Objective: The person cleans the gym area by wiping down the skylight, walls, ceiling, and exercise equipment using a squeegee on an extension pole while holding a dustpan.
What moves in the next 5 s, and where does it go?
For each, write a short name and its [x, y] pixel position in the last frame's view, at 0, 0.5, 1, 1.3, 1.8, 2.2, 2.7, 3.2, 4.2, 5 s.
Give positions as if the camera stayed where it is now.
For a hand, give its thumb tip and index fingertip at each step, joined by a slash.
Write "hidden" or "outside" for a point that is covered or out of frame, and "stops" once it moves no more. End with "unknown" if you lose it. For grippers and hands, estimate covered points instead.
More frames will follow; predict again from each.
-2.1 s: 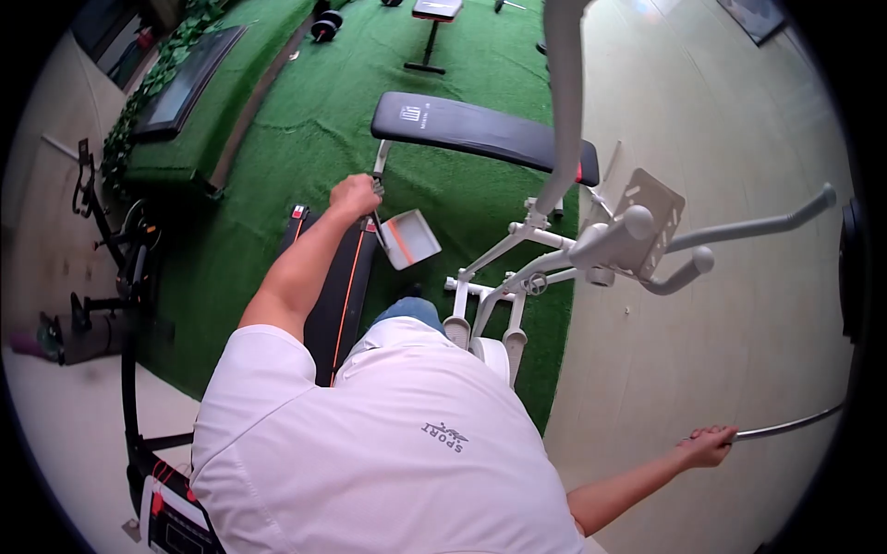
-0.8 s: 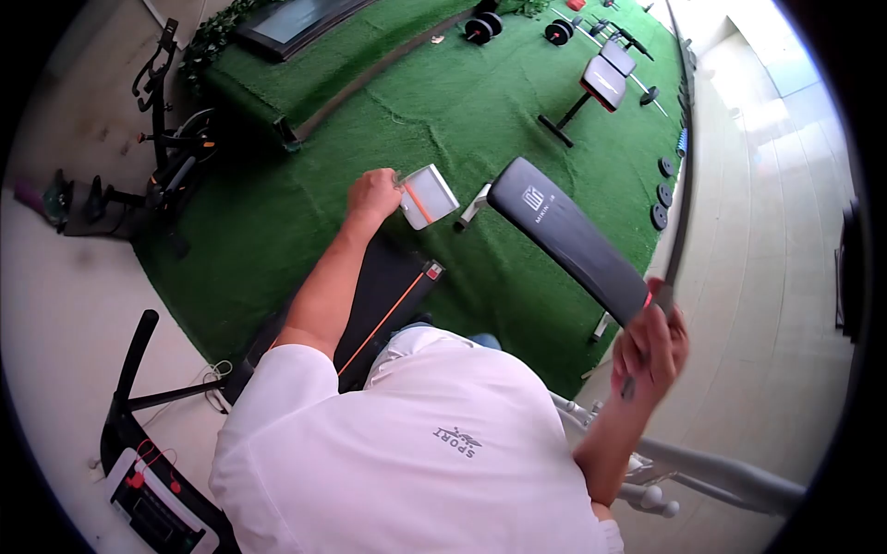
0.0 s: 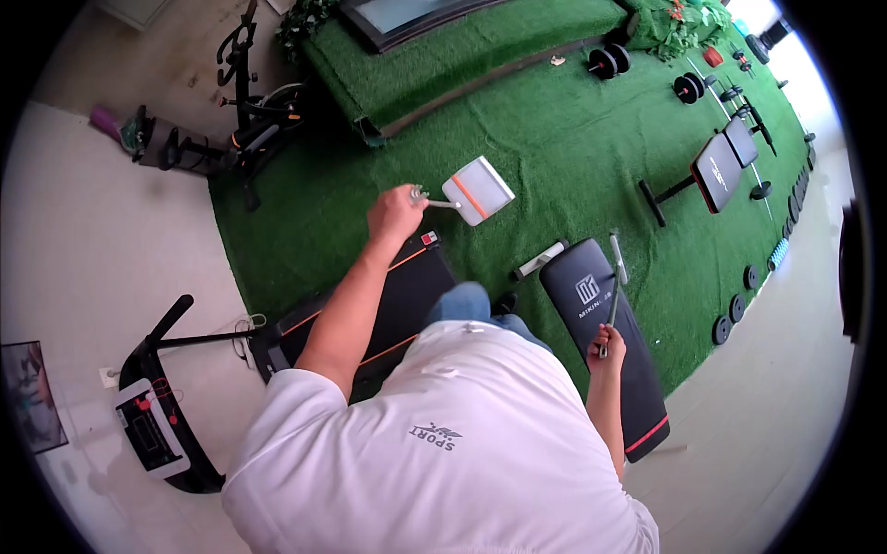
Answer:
white long-handled dustpan with orange stripe: [475, 191] [448, 106] [441, 103] [454, 104] [470, 93] [482, 82] [507, 68] [522, 40] outside outside
squeegee broom on metal pole: [614, 298] [592, 216] [590, 161] [596, 153] [610, 113] [612, 94] [612, 95] [626, 51] outside outside
left hand: [425, 198]/[415, 192] [428, 118]/[418, 117] [440, 112]/[429, 121] [446, 106]/[442, 111] [453, 77]/[447, 85] [473, 65]/[464, 74] [505, 59]/[498, 67] [511, 39]/[507, 43] outside outside
right hand: [607, 320]/[604, 324] [605, 248]/[601, 255] [607, 198]/[600, 200] [590, 173]/[588, 180] [590, 96]/[593, 103] [590, 87]/[596, 95] [597, 100]/[608, 110] [608, 119]/[613, 128] [630, 22]/[631, 29] outside

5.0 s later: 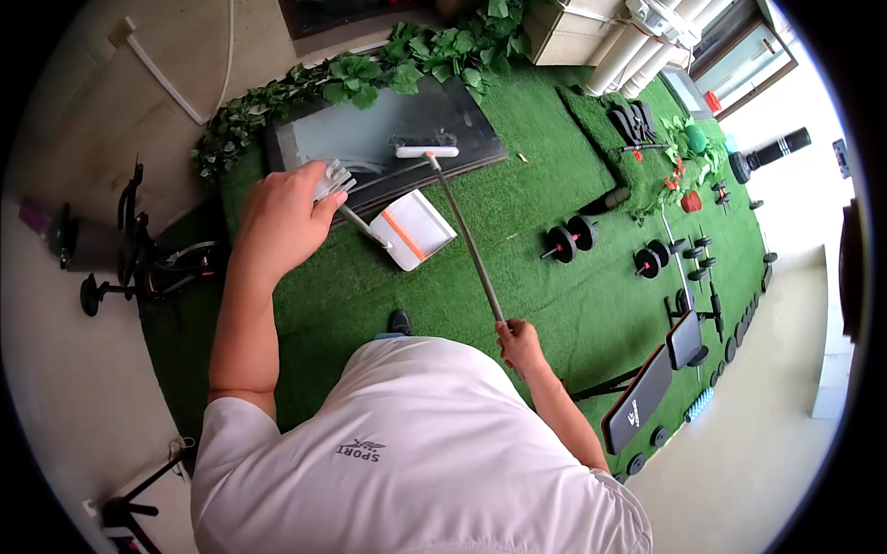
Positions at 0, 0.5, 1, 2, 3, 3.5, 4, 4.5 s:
white long-handled dustpan with orange stripe: [410, 230] [398, 164] [483, 109] [471, 78] [423, 102] [429, 76] [439, 46] hidden
squeegee broom on metal pole: [468, 242] [546, 198] [487, 128] [548, 155] outside hidden hidden hidden
left hand: [340, 191]/[322, 179] [333, 152]/[320, 139] [403, 109]/[393, 92] [444, 71]/[432, 59] [428, 61]/[409, 56] [430, 50]/[413, 50] [426, 38]/[414, 37] [468, 44]/[452, 42]
right hand: [499, 318]/[500, 330] [533, 239]/[531, 256] [491, 170]/[499, 185] [550, 197]/[551, 211] [587, 33]/[590, 20] outside unknown

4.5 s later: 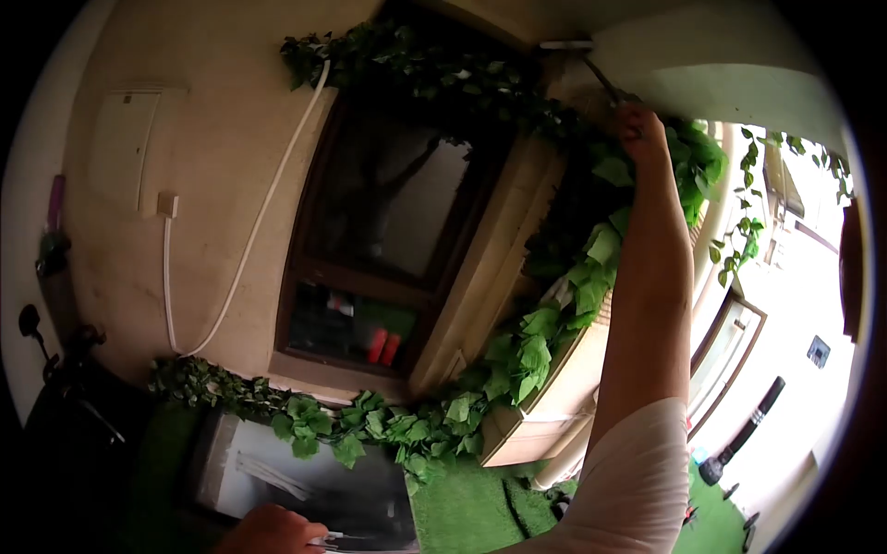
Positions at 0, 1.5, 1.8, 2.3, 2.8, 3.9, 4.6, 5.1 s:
white long-handled dustpan with orange stripe: hidden [356, 552] outside outside outside outside outside hidden
squeegee broom on metal pole: [603, 79] [591, 93] [596, 103] [629, 75] hidden hidden hidden hidden
left hand: [325, 551]/[313, 543] [348, 542]/[317, 530] [339, 543]/[308, 530] [309, 549]/[282, 529] outside/[263, 532] outside outside outside
right hand: [630, 103]/[631, 105] [594, 121]/[593, 131] [589, 158]/[585, 161] [640, 123]/[637, 134] unknown

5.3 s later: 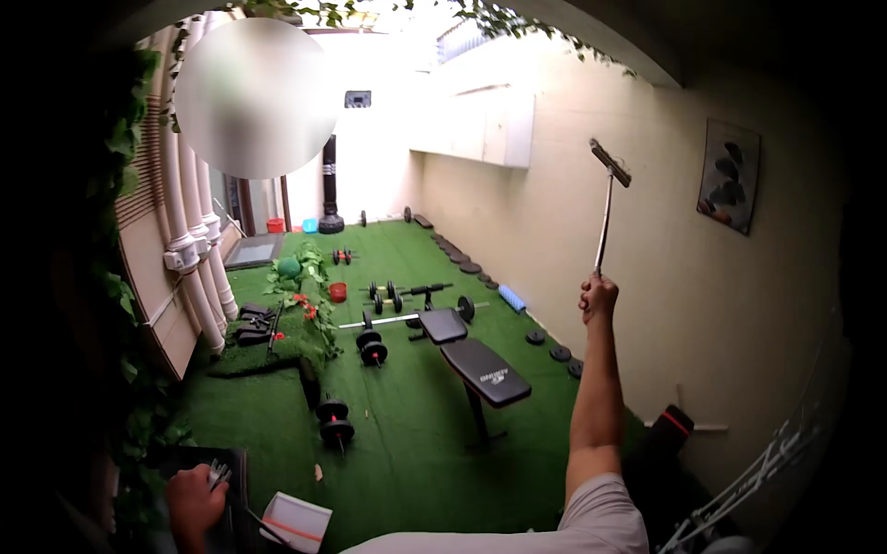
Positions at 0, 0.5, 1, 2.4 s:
white long-handled dustpan with orange stripe: [294, 524] [433, 514] [428, 532] [493, 460]
squeegee broom on metal pole: [606, 226] [535, 417] [504, 495] [641, 151]
left hand: [224, 486]/[208, 482] [331, 468]/[315, 464] [381, 491]/[372, 487] [463, 434]/[454, 430]
right hand: [593, 270]/[588, 279] [511, 484]/[512, 492] [488, 550]/outside [670, 258]/[673, 254]

